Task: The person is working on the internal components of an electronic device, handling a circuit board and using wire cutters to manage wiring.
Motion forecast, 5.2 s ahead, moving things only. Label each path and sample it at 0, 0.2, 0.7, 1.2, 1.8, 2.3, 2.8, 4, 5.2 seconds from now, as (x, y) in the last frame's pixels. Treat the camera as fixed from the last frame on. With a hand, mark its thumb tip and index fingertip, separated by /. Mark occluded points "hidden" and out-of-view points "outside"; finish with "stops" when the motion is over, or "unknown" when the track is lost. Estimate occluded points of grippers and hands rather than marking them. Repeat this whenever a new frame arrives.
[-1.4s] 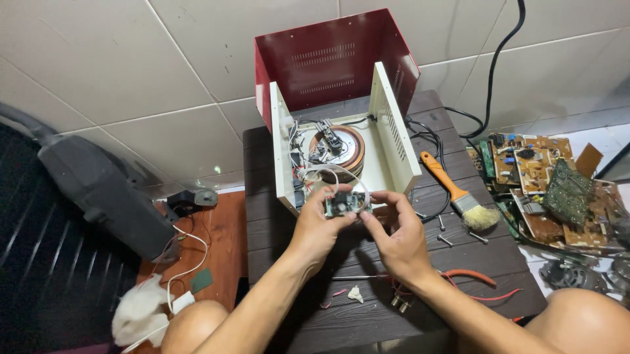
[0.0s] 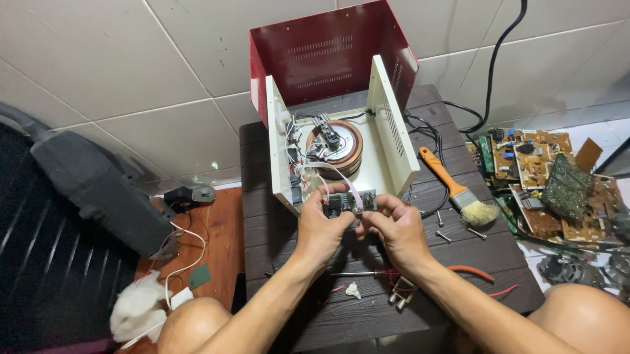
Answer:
small green circuit board: (350, 203) (352, 202) (349, 200) (350, 200) (348, 200) (350, 200) (351, 197) stops
left hand: (349, 219)/(347, 190) (351, 218)/(347, 189) (345, 216)/(340, 188) (347, 215)/(341, 186) (344, 214)/(336, 182) (345, 211)/(342, 183) (349, 207)/(342, 179) (339, 201)/(339, 179) (336, 205)/(333, 184)
right hand: (363, 214)/(363, 208) (364, 215)/(363, 208) (360, 212)/(361, 209) (362, 211)/(361, 210) (370, 199)/(365, 204) (370, 197)/(365, 210) (374, 192)/(366, 206) (490, 108)/(456, 137) (357, 230)/(370, 199)

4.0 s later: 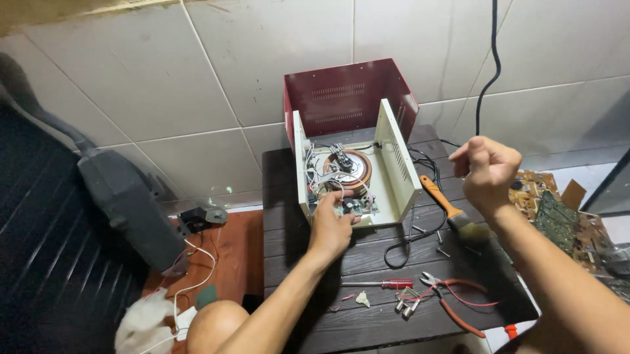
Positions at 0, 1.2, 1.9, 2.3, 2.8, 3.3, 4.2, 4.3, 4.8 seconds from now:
left hand: (353, 214)/(353, 196) (350, 219)/(347, 200) (343, 221)/(339, 207) (345, 221)/(341, 205) (346, 220)/(341, 210) (345, 221)/(338, 216) (350, 221)/(345, 223) (353, 213)/(343, 224) (321, 172)/(305, 148)
right hand: (477, 138)/(452, 161) (369, 240)/(379, 215) (371, 241)/(380, 214) (372, 240)/(380, 211) (371, 240)/(380, 210) (373, 239)/(378, 210) (376, 238)/(379, 212) (382, 237)/(377, 216) (427, 201)/(419, 201)

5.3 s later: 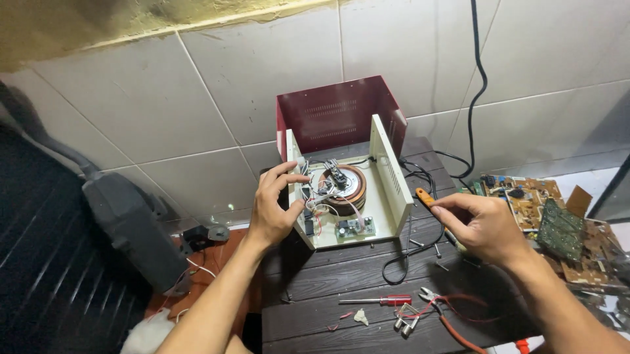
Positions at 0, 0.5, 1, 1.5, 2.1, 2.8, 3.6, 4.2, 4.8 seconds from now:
small green circuit board: (355, 228) (355, 228) (355, 228) (355, 228) (358, 237) (355, 202) (351, 179) (357, 185) (364, 229)
cream metal chassis with transformer: (345, 196) (345, 196) (345, 196) (346, 195) (349, 201) (350, 184) (346, 166) (349, 170) (356, 202)
left hand: (299, 203)/(306, 182) (303, 195)/(301, 178) (315, 228)/(284, 176) (317, 240)/(303, 228) (308, 244)/(303, 250) (296, 169)/(286, 195) (308, 178)/(287, 153) (331, 193)/(292, 139) (333, 235)/(332, 219)
right hand: (435, 212)/(433, 210) (403, 241)/(402, 240) (399, 230)/(405, 218) (394, 231)/(405, 231) (403, 228)/(416, 235) (407, 170)/(425, 188) (400, 142)/(412, 166) (404, 191)/(411, 169) (403, 243)/(422, 220)

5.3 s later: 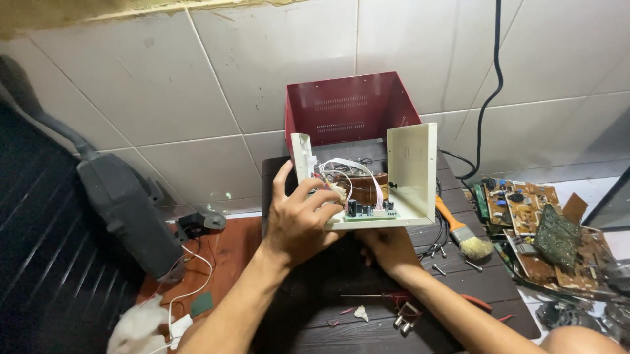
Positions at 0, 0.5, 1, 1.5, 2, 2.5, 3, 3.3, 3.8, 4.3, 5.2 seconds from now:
small green circuit board: (371, 210) (372, 210) (372, 219) (373, 226) (374, 223) (373, 214) (372, 206) (372, 206) (373, 206) (374, 209) (374, 265)
cream metal chassis with transformer: (362, 187) (363, 187) (364, 192) (365, 196) (366, 195) (366, 190) (363, 184) (364, 184) (365, 184) (365, 186) (369, 224)
left hand: (344, 217)/(339, 208) (345, 218)/(333, 218) (346, 223)/(332, 223) (347, 230)/(334, 232) (345, 228)/(334, 231) (348, 223)/(334, 223) (344, 218)/(333, 215) (343, 219)/(334, 214) (342, 220)/(334, 215) (347, 220)/(334, 218) (363, 285)/(322, 242)
right hand: (357, 230)/(358, 243) (359, 218)/(358, 224) (387, 223)/(383, 225) (364, 211)/(360, 209) (360, 213)/(359, 206) (359, 201)/(359, 202) (356, 205)/(354, 205) (357, 203)/(356, 204) (361, 212)/(359, 212) (370, 217)/(370, 215) (428, 208)/(404, 209)

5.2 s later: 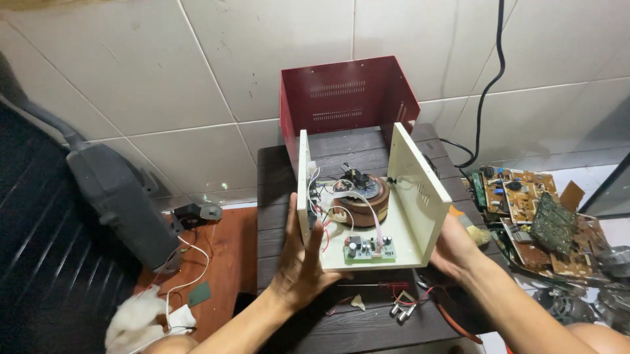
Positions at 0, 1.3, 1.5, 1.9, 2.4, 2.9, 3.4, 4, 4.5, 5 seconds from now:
left hand: (358, 270)/(315, 227) (331, 239)/(290, 195) (322, 205)/(314, 179) (327, 194)/(333, 189) (330, 188)/(335, 182) (335, 199)/(331, 189) (343, 202)/(329, 185) (346, 206)/(329, 184) (347, 205)/(329, 185) (343, 208)/(324, 186)
right hand: (424, 193)/(400, 194) (390, 176)/(392, 156) (357, 185)/(371, 181) (349, 182)/(372, 183) (350, 178)/(360, 181) (362, 175)/(358, 181) (365, 174)/(356, 179) (362, 174)/(352, 182) (358, 178)/(357, 181) (352, 194)/(357, 187)

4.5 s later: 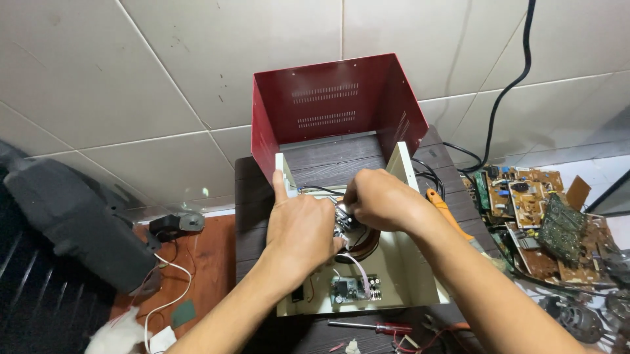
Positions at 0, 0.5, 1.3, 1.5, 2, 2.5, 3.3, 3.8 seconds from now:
right hand: (354, 211)/(353, 211) (348, 232)/(353, 220) (346, 233)/(355, 223) (346, 230)/(355, 222) (349, 229)/(349, 221) (348, 230)/(350, 221) (342, 227)/(350, 220) (343, 213)/(345, 209)

